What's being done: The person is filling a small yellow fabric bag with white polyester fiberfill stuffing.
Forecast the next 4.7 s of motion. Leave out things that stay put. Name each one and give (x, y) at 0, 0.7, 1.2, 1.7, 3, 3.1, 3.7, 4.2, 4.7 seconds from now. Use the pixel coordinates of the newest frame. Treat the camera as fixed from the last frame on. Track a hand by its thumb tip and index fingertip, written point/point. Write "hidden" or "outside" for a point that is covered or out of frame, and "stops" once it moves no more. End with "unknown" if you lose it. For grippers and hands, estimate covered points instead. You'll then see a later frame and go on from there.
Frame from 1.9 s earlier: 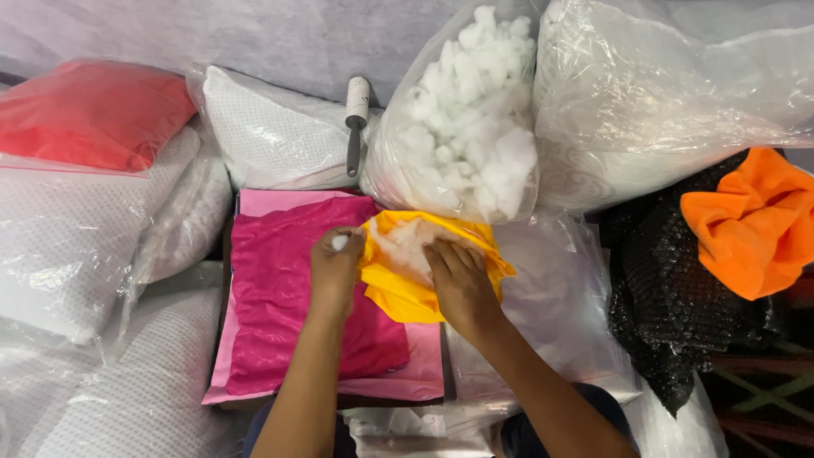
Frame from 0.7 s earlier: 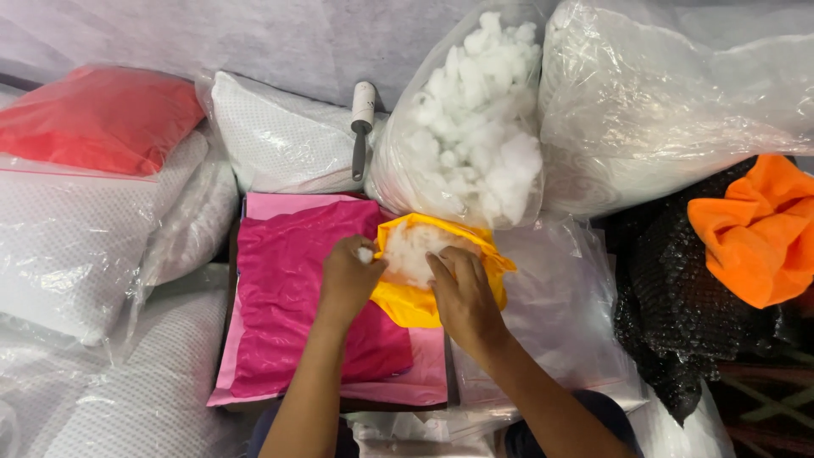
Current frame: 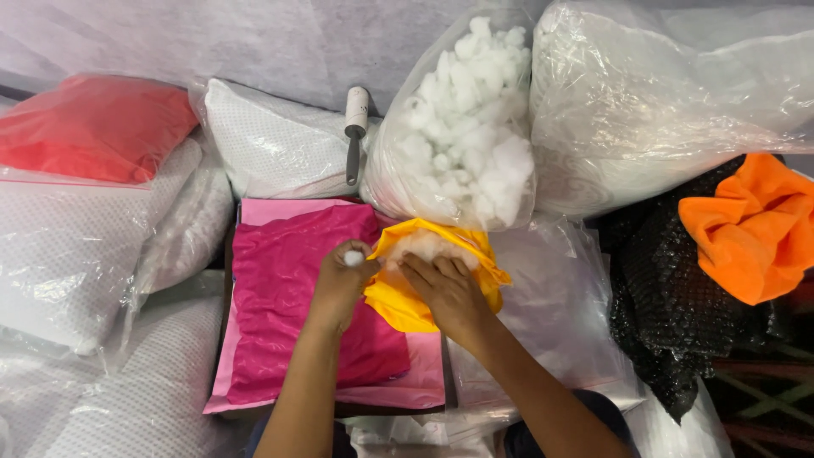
small white fiberfill tuft: (354, 257) (337, 251) (339, 250) (332, 253) (375, 246) (364, 243) (386, 252) (361, 236) (401, 252)
left hand: (381, 260)/(375, 260) (365, 243)/(358, 246) (368, 241)/(361, 245) (329, 230)/(333, 233) (381, 250)/(372, 242) (369, 245)/(363, 237) (385, 257)/(378, 248) (352, 243)/(345, 234) (370, 248)/(374, 244)
right hand: (423, 290)/(401, 265) (509, 255)/(506, 258) (499, 264)/(521, 250) (508, 260)/(505, 249) (509, 253)/(507, 250) (519, 253)/(518, 243) (472, 286)/(469, 282) (478, 292)/(460, 285) (447, 270)/(443, 267)

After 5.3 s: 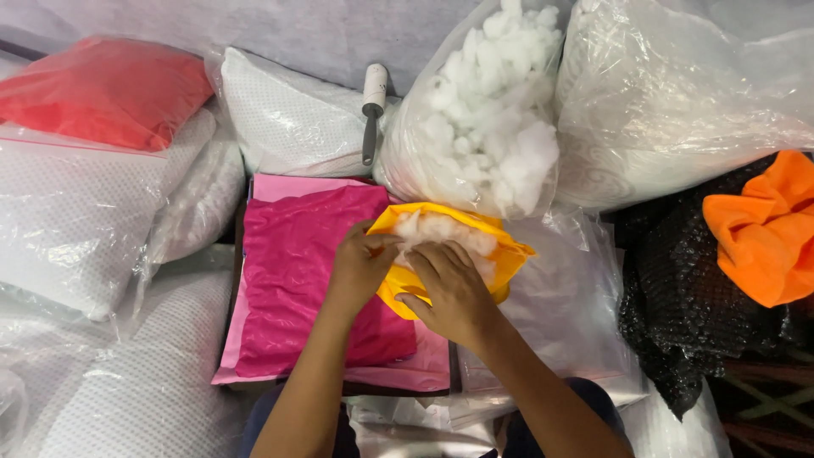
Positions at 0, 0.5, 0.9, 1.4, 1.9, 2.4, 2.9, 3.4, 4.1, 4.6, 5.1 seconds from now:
small yellow fabric bag: (445, 260) (447, 262) (445, 259) (459, 262) (467, 260) (458, 258) (461, 261) (452, 260) (453, 265) (457, 259) (463, 260)
left hand: (394, 242)/(401, 236) (393, 244)/(398, 223) (423, 269)/(410, 227) (478, 306)/(475, 267) (500, 330)/(501, 269) (388, 228)/(395, 236) (407, 239)/(409, 236) (402, 239)/(406, 228) (388, 236)/(392, 225) (418, 249)/(389, 208) (442, 294)/(465, 263)
right hand: (402, 290)/(404, 254) (411, 288)/(405, 259) (514, 267)/(517, 266) (538, 269)/(540, 262) (553, 260)/(556, 257) (557, 247)/(559, 249) (523, 270)/(528, 245) (416, 311)/(415, 274) (531, 241)/(525, 247) (531, 236)/(525, 244) (540, 226)/(533, 235)

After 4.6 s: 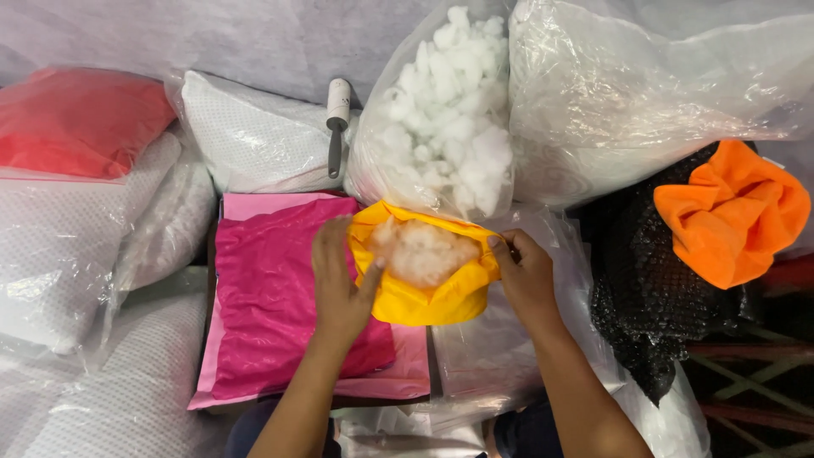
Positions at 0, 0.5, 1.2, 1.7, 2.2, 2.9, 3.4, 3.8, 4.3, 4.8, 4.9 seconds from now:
white fiberfill clump: hidden hidden hidden hidden (480, 71) (484, 28) (452, 18) (454, 10) outside (419, 234) (401, 252)
left hand: (382, 257)/(351, 218) (414, 300)/(434, 267) (423, 302)/(412, 251) (399, 276)/(399, 253) (385, 269)/(390, 248) (376, 261)/(384, 244) (373, 258)/(381, 242) (365, 254)/(375, 238) (360, 254)/(371, 239) (391, 281)/(343, 215) (409, 278)/(366, 215)
right hand: (496, 237)/(492, 244) (502, 226)/(498, 235) (493, 212)/(505, 195) (473, 138)/(451, 131) (494, 80)/(474, 46) (499, 46)/(496, 22) (453, 19)/(451, 8) (406, 104)/(409, 51) (452, 9)/(454, 5) (420, 225)/(430, 218) (406, 243)/(411, 231)

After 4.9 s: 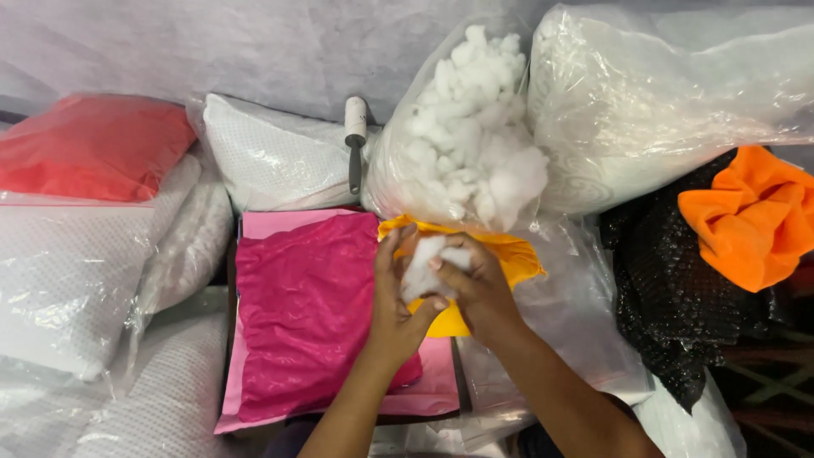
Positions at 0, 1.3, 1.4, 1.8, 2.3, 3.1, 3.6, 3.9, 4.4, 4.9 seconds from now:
white fiberfill clump: (432, 266) (445, 322) (443, 330) (448, 362) (444, 364) (397, 306) (372, 247) (362, 251) (371, 263) (371, 264)
left hand: (445, 292)/(398, 229) (444, 318)/(454, 297) (443, 328)/(454, 303) (453, 363)/(459, 334) (435, 359)/(456, 337) (404, 302)/(406, 280) (397, 248)/(384, 246) (393, 250)/(388, 249) (404, 261)/(402, 255) (393, 270)/(389, 259)
right hand: (435, 256)/(439, 244) (528, 241)/(512, 230) (530, 239)/(511, 237) (503, 282)/(494, 277) (498, 312)/(488, 265) (500, 304)/(486, 297) (499, 295)/(485, 293) (505, 290)/(495, 282) (461, 318)/(448, 269) (442, 321)/(417, 270)

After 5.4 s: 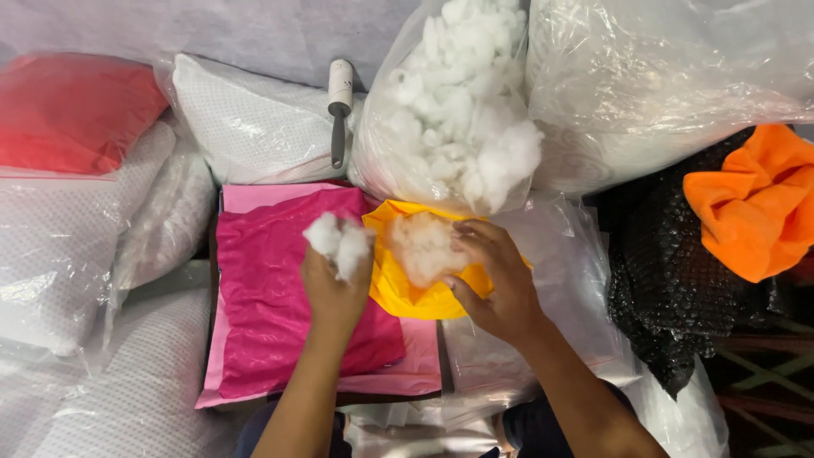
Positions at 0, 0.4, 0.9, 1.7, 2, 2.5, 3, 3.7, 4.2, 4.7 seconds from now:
white fiberfill clump: (338, 243) (421, 279) (349, 233) (372, 246) (387, 245) (417, 268) (402, 269) (399, 294) (389, 280) (379, 285)
left hand: (370, 244)/(342, 228) (418, 290)/(419, 262) (346, 234)/(343, 228) (365, 252)/(364, 241) (381, 243)/(382, 236) (411, 266)/(419, 263) (398, 264)/(407, 259) (401, 312)/(404, 266) (382, 284)/(385, 260) (374, 298)/(380, 271)
right hand: (444, 280)/(453, 238) (432, 277)/(426, 262) (461, 235)/(455, 224) (425, 253)/(408, 234) (425, 278)/(432, 233) (439, 263)/(435, 256) (468, 263)/(465, 259) (464, 301)/(458, 297) (428, 295)/(416, 272) (422, 289)/(420, 259)

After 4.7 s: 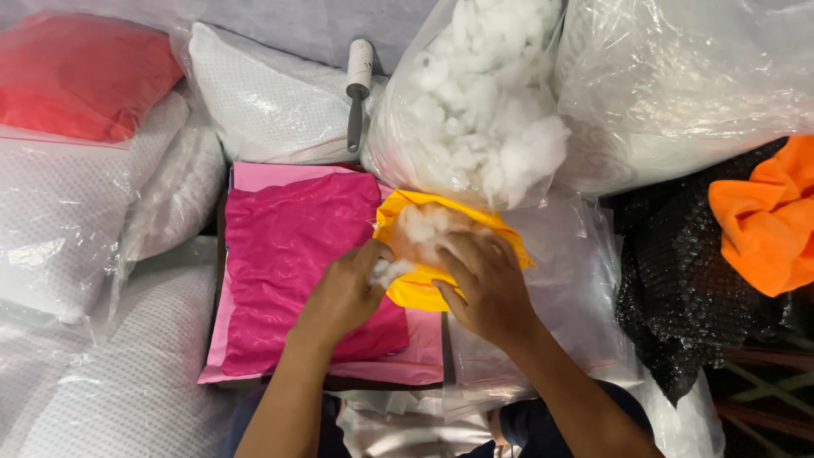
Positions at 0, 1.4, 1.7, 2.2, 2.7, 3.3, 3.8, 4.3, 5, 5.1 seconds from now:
white fiberfill clump: (390, 271) (380, 229) (370, 234) (370, 230) (440, 238) hidden hidden hidden hidden hidden
left hand: (384, 284)/(392, 257) (396, 229)/(383, 219) (383, 233)/(377, 228) (382, 230)/(375, 226) (415, 236)/(409, 236) (411, 233)/(413, 221) (417, 266)/(426, 231) (389, 237)/(399, 219) (373, 230)/(379, 213) (371, 231)/(374, 213)
right hand: (433, 278)/(435, 248) (448, 244)/(440, 235) (423, 262)/(415, 260) (446, 253)/(439, 239) (481, 246)/(474, 246) (473, 240)/(463, 231) (452, 273)/(450, 257) (524, 243)/(523, 247) (520, 243)/(531, 232) (520, 246)/(531, 235)

